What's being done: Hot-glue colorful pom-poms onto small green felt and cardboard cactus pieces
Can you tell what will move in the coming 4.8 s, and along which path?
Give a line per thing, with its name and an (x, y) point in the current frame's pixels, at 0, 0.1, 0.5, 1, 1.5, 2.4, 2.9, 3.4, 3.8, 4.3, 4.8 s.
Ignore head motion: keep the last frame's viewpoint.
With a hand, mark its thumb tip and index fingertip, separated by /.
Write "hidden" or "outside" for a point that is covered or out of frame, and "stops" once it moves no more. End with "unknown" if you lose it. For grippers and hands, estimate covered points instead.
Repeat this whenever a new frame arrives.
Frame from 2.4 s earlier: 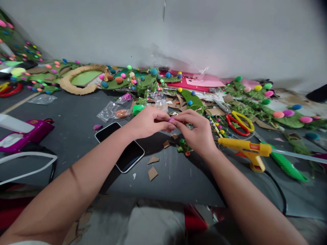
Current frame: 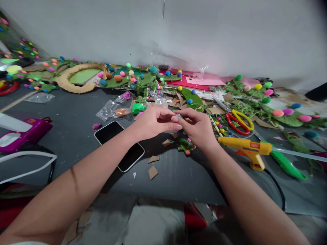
left hand: (182, 129)/(181, 124) (182, 126)/(179, 124) (183, 129)/(183, 119) (183, 131)/(182, 121) (182, 127)/(181, 122) (183, 126)/(180, 125) (184, 127)/(183, 121) (184, 131)/(185, 122) (185, 126)/(183, 124) (183, 121)/(181, 123) (182, 120)/(182, 123)
right hand: (171, 119)/(172, 115) (173, 118)/(172, 117) (177, 115)/(175, 108) (184, 109)/(182, 105) (186, 107)/(183, 110) (173, 117)/(174, 117) (175, 116)/(175, 111) (177, 115)/(178, 108) (191, 105)/(191, 104) (189, 105)/(188, 109) (187, 108)/(185, 111)

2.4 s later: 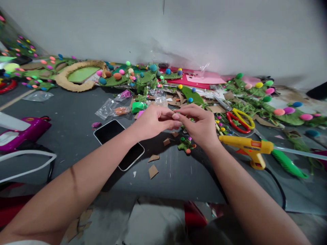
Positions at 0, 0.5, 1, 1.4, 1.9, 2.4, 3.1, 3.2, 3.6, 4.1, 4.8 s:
small piece of green and purple modelling clay: (175, 114) (175, 116) (177, 114) (182, 113) (181, 112) (180, 113) (179, 115) (180, 115) (182, 113) (181, 113) hidden
left hand: (183, 124)/(181, 124) (185, 126)/(183, 119) (184, 130)/(186, 121) (186, 125)/(184, 122) (183, 119)/(182, 122) (183, 118)/(182, 121) (186, 128)/(184, 123) (186, 131)/(185, 124) (186, 126)/(184, 120) (185, 121)/(183, 120) (186, 128)/(187, 119)
right hand: (173, 115)/(174, 115) (176, 114)/(175, 109) (178, 113)/(178, 106) (192, 103)/(191, 102) (190, 103)/(189, 107) (187, 106)/(186, 109) (182, 110)/(182, 107) (174, 116)/(175, 112) (188, 104)/(187, 104) (187, 105)/(184, 109) (177, 113)/(176, 109)

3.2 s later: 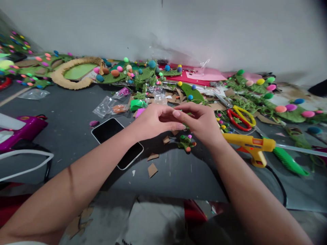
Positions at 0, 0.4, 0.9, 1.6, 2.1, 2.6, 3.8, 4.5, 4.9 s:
left hand: (186, 128)/(185, 121) (186, 123)/(184, 117) (185, 118)/(183, 117) (185, 125)/(187, 116) (182, 124)/(181, 121) (184, 124)/(184, 116) (185, 126)/(184, 121) (183, 118)/(181, 120) (183, 126)/(188, 113)
right hand: (173, 113)/(175, 109) (188, 101)/(187, 101) (186, 101)/(184, 106) (176, 110)/(175, 105) (175, 112)/(174, 109) (175, 111)/(175, 103) (170, 116)/(171, 110) (174, 111)/(176, 112) (175, 113)/(174, 105)

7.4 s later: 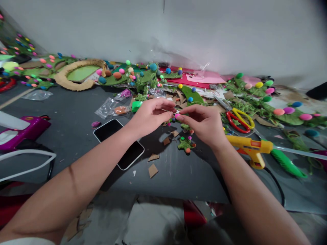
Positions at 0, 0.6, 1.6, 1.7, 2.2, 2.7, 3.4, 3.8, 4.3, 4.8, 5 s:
left hand: (174, 114)/(176, 107) (182, 116)/(179, 113) (179, 113)/(176, 116) (180, 115)/(175, 117) (179, 113)/(176, 116) (178, 111)/(177, 113) (177, 109)/(175, 113) (177, 111)/(175, 111) (176, 111)/(171, 115) (177, 116)/(177, 114) (177, 111)/(174, 120)
right hand: (177, 117)/(180, 117) (173, 123)/(174, 117) (180, 115)/(177, 114) (178, 118)/(180, 117) (179, 115)/(181, 114) (177, 117)/(179, 112) (176, 118)/(173, 114) (179, 116)/(175, 112) (181, 112)/(183, 118) (179, 116)/(181, 112) (181, 113)/(181, 117)

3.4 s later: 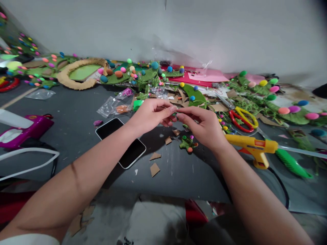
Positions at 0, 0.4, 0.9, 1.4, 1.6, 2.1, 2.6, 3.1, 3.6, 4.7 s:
small piece of green and purple modelling clay: (175, 114) (178, 111) (178, 108) (179, 111) (180, 109) (175, 110) (171, 103) (173, 101) (178, 109) (177, 113)
left hand: (179, 108)/(177, 112) (179, 110)/(177, 110) (179, 110)/(173, 114) (179, 115)/(179, 113) (179, 110)/(176, 119) (179, 113)/(177, 112) (175, 103)/(177, 111) (176, 101)/(172, 113) (179, 114)/(178, 110) (181, 117)/(178, 111)
right hand: (179, 117)/(175, 113) (181, 115)/(177, 111) (183, 111)/(185, 117) (181, 115)/(184, 111) (183, 112)/(183, 116) (180, 116)/(184, 111) (186, 110)/(181, 110) (183, 113)/(184, 118) (184, 111)/(185, 107) (185, 112)/(184, 107)

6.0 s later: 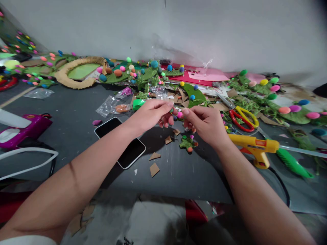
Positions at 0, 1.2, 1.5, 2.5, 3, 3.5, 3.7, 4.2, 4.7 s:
small piece of green and purple modelling clay: (172, 110) (175, 106) (171, 108) (174, 121) (179, 134) (179, 141) (177, 135) (175, 140) (175, 141)
yellow hot glue gun: (256, 146) (256, 146) (256, 146) (256, 146) (256, 146) (250, 149) (248, 150) (218, 136) (216, 136)
left hand: (177, 104)/(176, 116) (179, 104)/(175, 113) (176, 101)/(174, 113) (181, 125)/(178, 123) (182, 139)/(181, 137) (181, 146)/(181, 144) (179, 140)/(180, 138) (174, 145)/(177, 144) (175, 146)/(176, 145)
right hand: (181, 112)/(184, 122) (182, 113)/(186, 120) (187, 107)/(184, 119) (179, 125)/(186, 135) unknown

